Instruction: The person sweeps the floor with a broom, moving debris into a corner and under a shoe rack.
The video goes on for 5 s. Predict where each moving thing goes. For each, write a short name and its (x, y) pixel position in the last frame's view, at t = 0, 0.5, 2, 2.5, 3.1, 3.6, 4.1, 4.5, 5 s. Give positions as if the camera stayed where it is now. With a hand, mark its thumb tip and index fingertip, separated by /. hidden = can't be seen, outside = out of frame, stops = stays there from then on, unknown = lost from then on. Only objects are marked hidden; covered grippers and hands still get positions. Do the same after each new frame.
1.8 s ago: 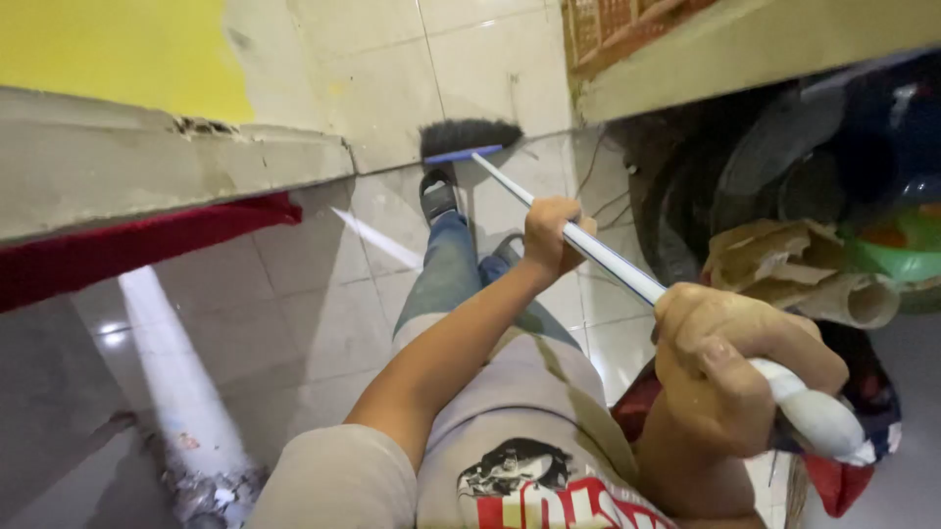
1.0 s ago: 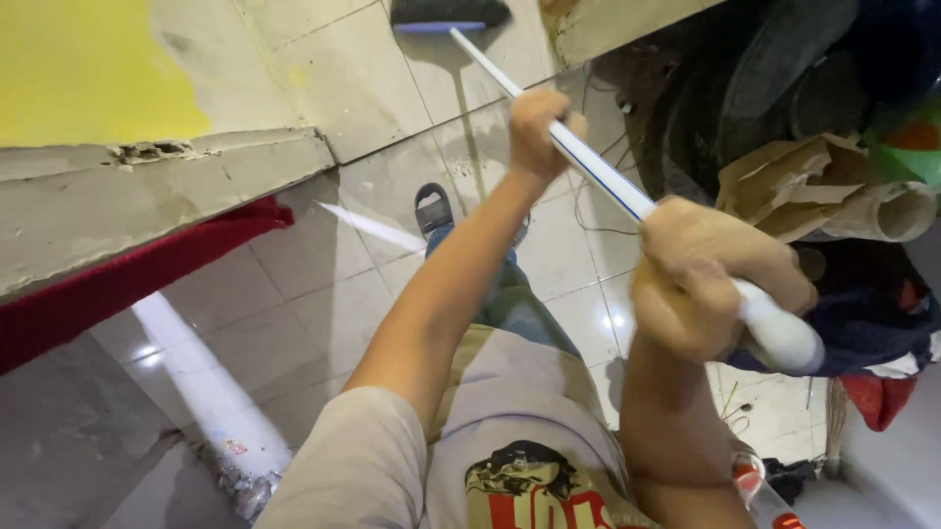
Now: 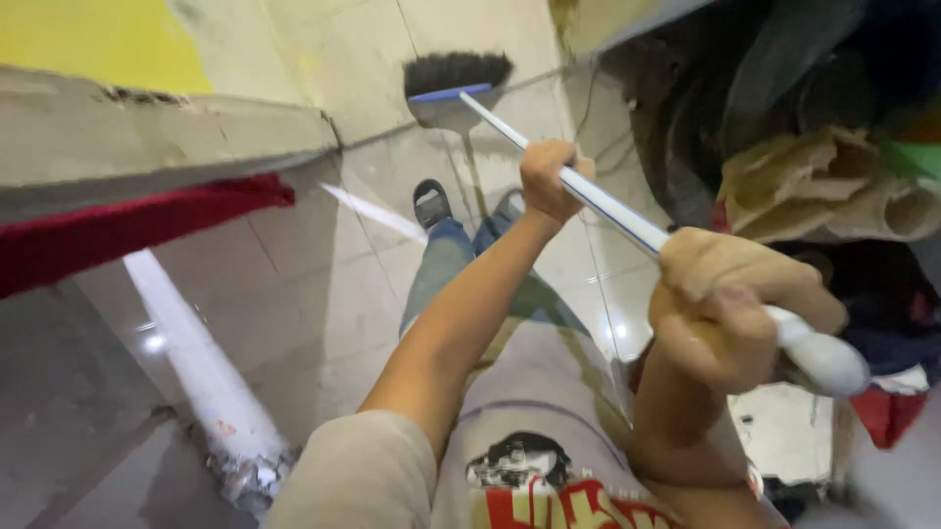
broom with white handle and blue head: (515, 137) (486, 255) (574, 372) (564, 390) (492, 336) (515, 401) (512, 369) (539, 420) (551, 418)
left hand: (583, 161)/(567, 172) (567, 280)/(551, 287) (597, 357)/(582, 356) (611, 385)/(600, 381) (530, 306)/(520, 312) (570, 378)/(558, 383) (564, 342)/(552, 345) (598, 394)/(585, 396) (604, 390)/(592, 395)
right hand: (723, 275)/(730, 287) outside outside outside outside/(591, 525) outside outside outside outside

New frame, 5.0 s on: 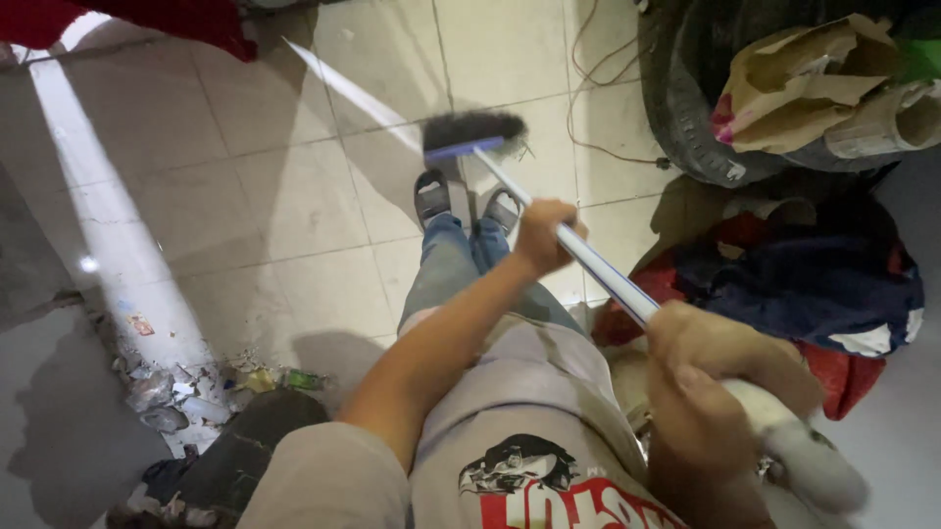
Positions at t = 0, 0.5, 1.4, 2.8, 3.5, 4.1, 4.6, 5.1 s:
broom with white handle and blue head: (518, 191) (510, 161) (491, 266) (554, 390) (546, 357) (609, 495) (573, 445) (581, 503)
left hand: (581, 224)/(565, 231) (579, 203)/(562, 202) (559, 287)/(542, 290) (595, 371)/(581, 375) (592, 373)/(576, 377) (650, 483)/(635, 477) (599, 407)/(586, 408) (626, 493)/(612, 494)
right hand: (692, 364)/(688, 367) (629, 433)/(667, 439) outside outside (600, 466)/(603, 464) outside outside outside

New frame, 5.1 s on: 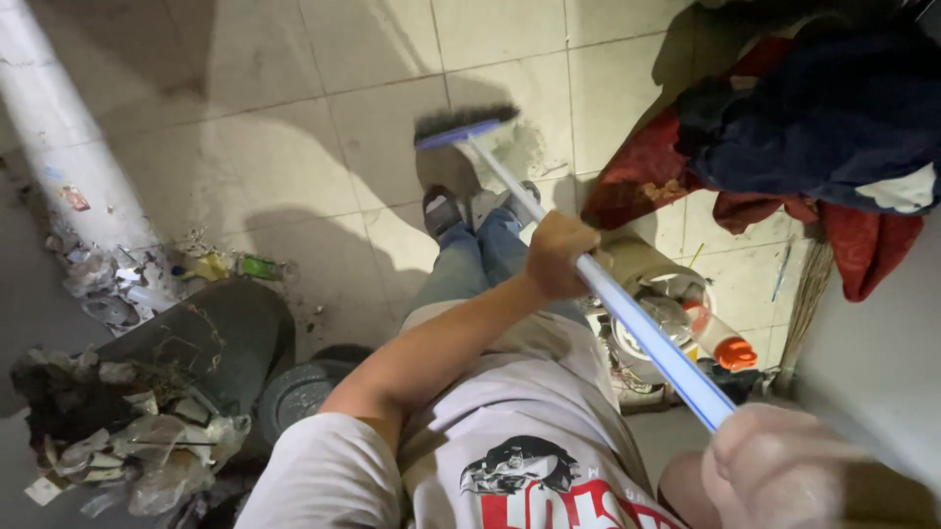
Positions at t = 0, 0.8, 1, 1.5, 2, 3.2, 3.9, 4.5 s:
broom with white handle and blue head: (529, 204) (541, 289) (553, 264) (564, 309) (578, 347) outside outside hidden
left hand: (601, 251)/(583, 256) (605, 327)/(585, 324) (618, 298)/(600, 294) (612, 300)/(600, 299) (601, 305)/(582, 306) (518, 38)/(493, 53) outside outside
right hand: (733, 432)/(741, 427) outside outside (738, 497)/(730, 500) outside (467, 118)/(505, 163) unknown

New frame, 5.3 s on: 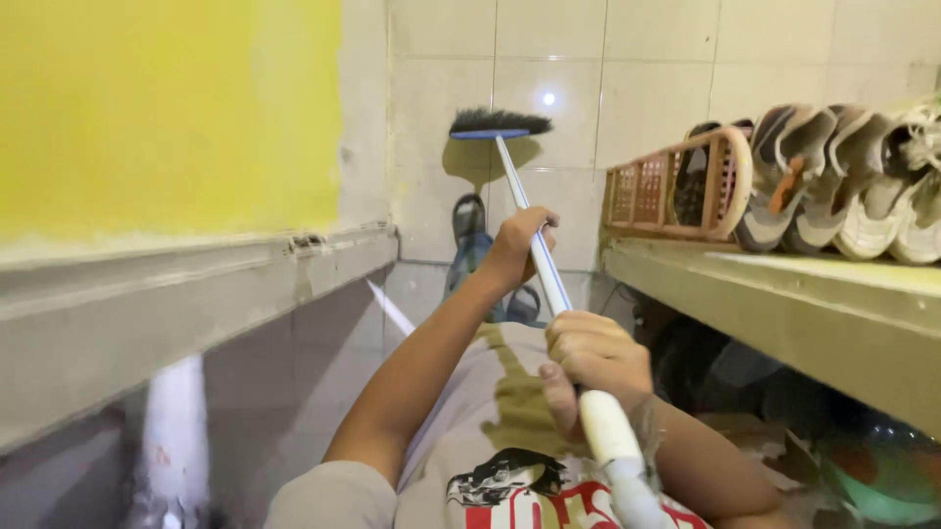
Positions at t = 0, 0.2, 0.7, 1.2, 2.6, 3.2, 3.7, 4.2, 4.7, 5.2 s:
broom with white handle and blue head: (520, 198) (513, 129) outside outside outside outside outside outside outside outside
left hand: (546, 235)/(551, 224) (543, 184)/(549, 174) (572, 32)/(575, 28) outside outside outside outside outside outside outside
right hand: (548, 356)/(562, 380) (527, 248)/(540, 274) outside outside outside outside outside outside outside outside

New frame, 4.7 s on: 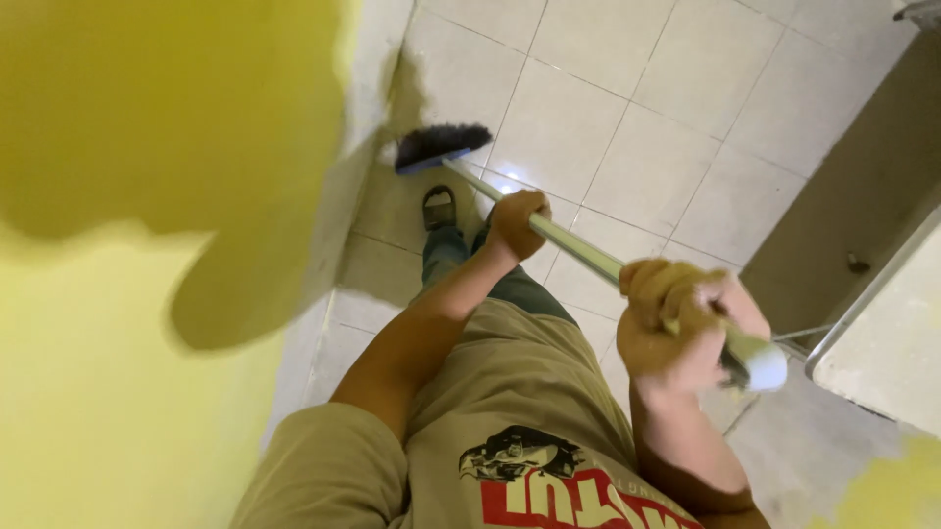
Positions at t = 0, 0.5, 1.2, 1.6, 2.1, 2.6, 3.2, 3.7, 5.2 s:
broom with white handle and blue head: (493, 193) (476, 167) (453, 239) (442, 320) (396, 327) (444, 379) (459, 376) (495, 327) (484, 428)
left hand: (547, 207)/(542, 214) (531, 178)/(521, 187) (508, 242)/(501, 248) (521, 315)/(513, 317) (462, 304)/(455, 309) (511, 357)/(504, 362) (520, 354)/(515, 359) (545, 324)/(536, 325) (536, 394)/(529, 401)
right hand: (687, 292)/(680, 316) (634, 298)/(633, 306) (572, 395)/(578, 400) outside (476, 522)/(481, 516) outside outside outside outside

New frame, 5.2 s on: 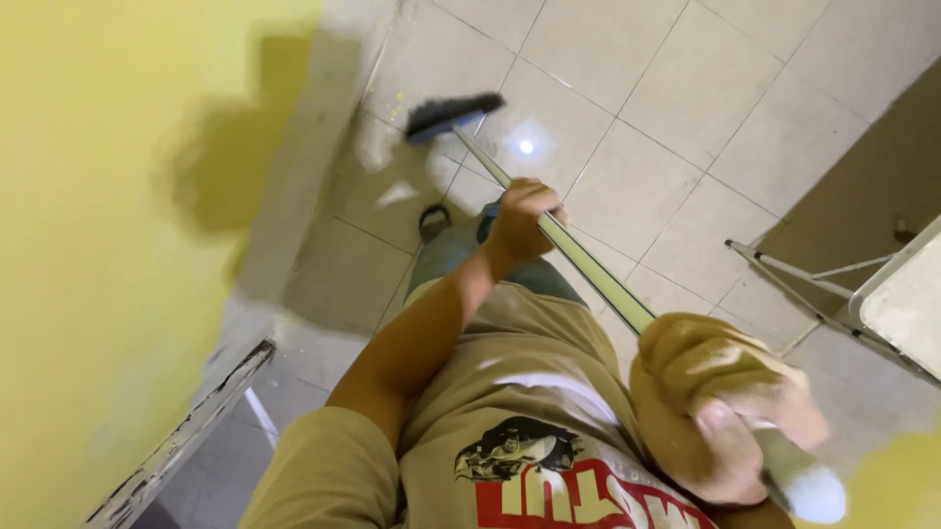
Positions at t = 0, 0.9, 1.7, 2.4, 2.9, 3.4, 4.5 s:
broom with white handle and blue head: (501, 176) (391, 260) (380, 277) (399, 288) (374, 254) (368, 268) (324, 305)
left hand: (560, 214)/(551, 221) (476, 279)/(471, 279) (474, 286)/(465, 290) (490, 292)/(477, 294) (463, 246)/(453, 256) (455, 255)/(448, 263) (416, 272)/(409, 286)
right hand: (701, 410)/(696, 407) (480, 493)/(496, 500) outside/(467, 525) outside (460, 430)/(469, 442) (503, 443)/(519, 449) (402, 466)/(415, 474)

